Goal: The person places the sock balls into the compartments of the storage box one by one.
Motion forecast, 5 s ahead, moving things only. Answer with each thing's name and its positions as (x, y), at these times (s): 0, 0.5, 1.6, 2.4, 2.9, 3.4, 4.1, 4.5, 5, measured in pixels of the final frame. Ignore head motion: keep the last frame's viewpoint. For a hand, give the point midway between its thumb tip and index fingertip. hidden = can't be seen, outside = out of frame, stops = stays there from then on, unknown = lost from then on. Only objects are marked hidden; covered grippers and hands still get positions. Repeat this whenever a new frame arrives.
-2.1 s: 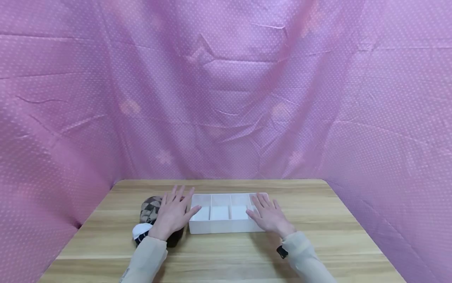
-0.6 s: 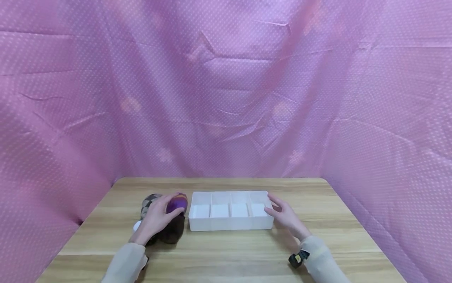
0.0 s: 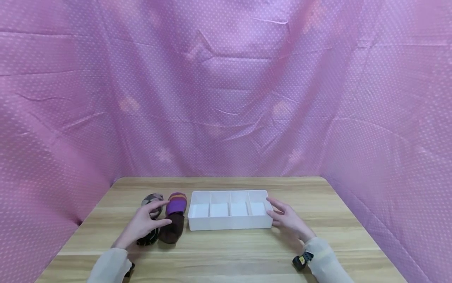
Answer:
black and white sock ball: (146, 233) (146, 233) (146, 246) (145, 241) (145, 239) (150, 228) (162, 216) (169, 213) (180, 211)
left hand: (167, 210) (156, 218) (150, 238) (150, 234) (148, 226) (151, 214) (164, 206) (171, 205) (181, 203)

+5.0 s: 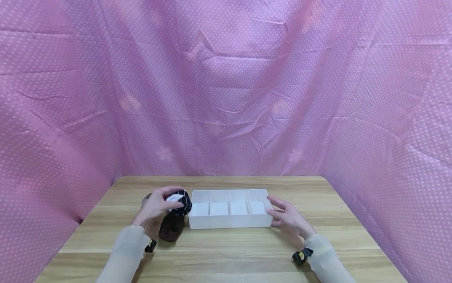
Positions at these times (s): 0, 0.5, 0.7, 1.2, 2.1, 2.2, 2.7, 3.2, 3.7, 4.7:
black and white sock ball: (179, 204) (186, 205) (189, 204) (195, 203) (199, 203) (199, 203) (199, 204) (199, 208) stops
left hand: (180, 196) (188, 198) (191, 197) (196, 197) (202, 198) (203, 198) (203, 199) (201, 198) (198, 197) (178, 207)

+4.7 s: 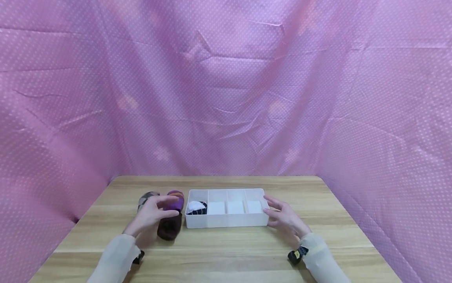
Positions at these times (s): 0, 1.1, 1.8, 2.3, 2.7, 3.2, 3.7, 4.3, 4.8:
dark brown sock ball: (169, 226) (168, 225) (166, 226) (165, 228) (168, 227) (173, 220) (174, 211) (179, 202) (187, 195)
left hand: (175, 206) (171, 218) (172, 220) (172, 221) (174, 218) (178, 214) (179, 203) (183, 193) (190, 186)

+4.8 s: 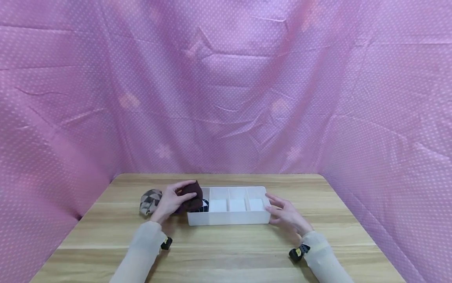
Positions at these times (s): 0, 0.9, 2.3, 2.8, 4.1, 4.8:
dark brown sock ball: (191, 197) (209, 200) (217, 197) (220, 199) (221, 207) (221, 207)
left hand: (193, 187) (211, 192) (218, 189) (221, 191) (213, 192) (192, 191)

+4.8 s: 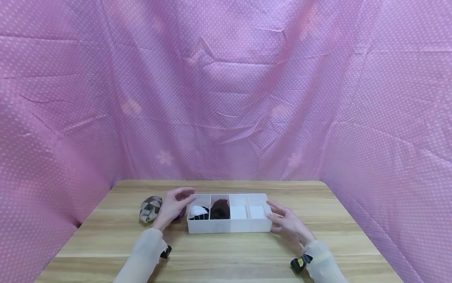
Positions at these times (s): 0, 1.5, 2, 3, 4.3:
purple sock ball with orange stripes: (179, 213) (175, 208) (176, 209) (177, 208) (174, 198)
left hand: (192, 193) (173, 198) (175, 198) (179, 202) (175, 190)

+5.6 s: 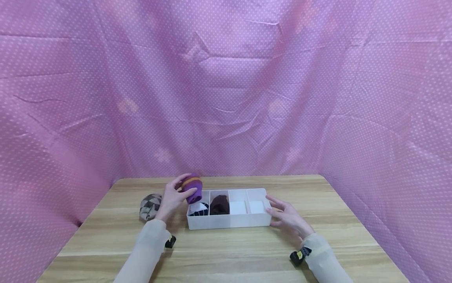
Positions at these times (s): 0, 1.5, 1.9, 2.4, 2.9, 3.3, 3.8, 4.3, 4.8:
purple sock ball with orange stripes: (192, 189) (219, 192) (226, 194) (233, 194) (239, 195) (238, 197) (238, 200) stops
left hand: (191, 181) (219, 184) (226, 187) (233, 187) (239, 187) (238, 190) (238, 194) (238, 196) (232, 192)

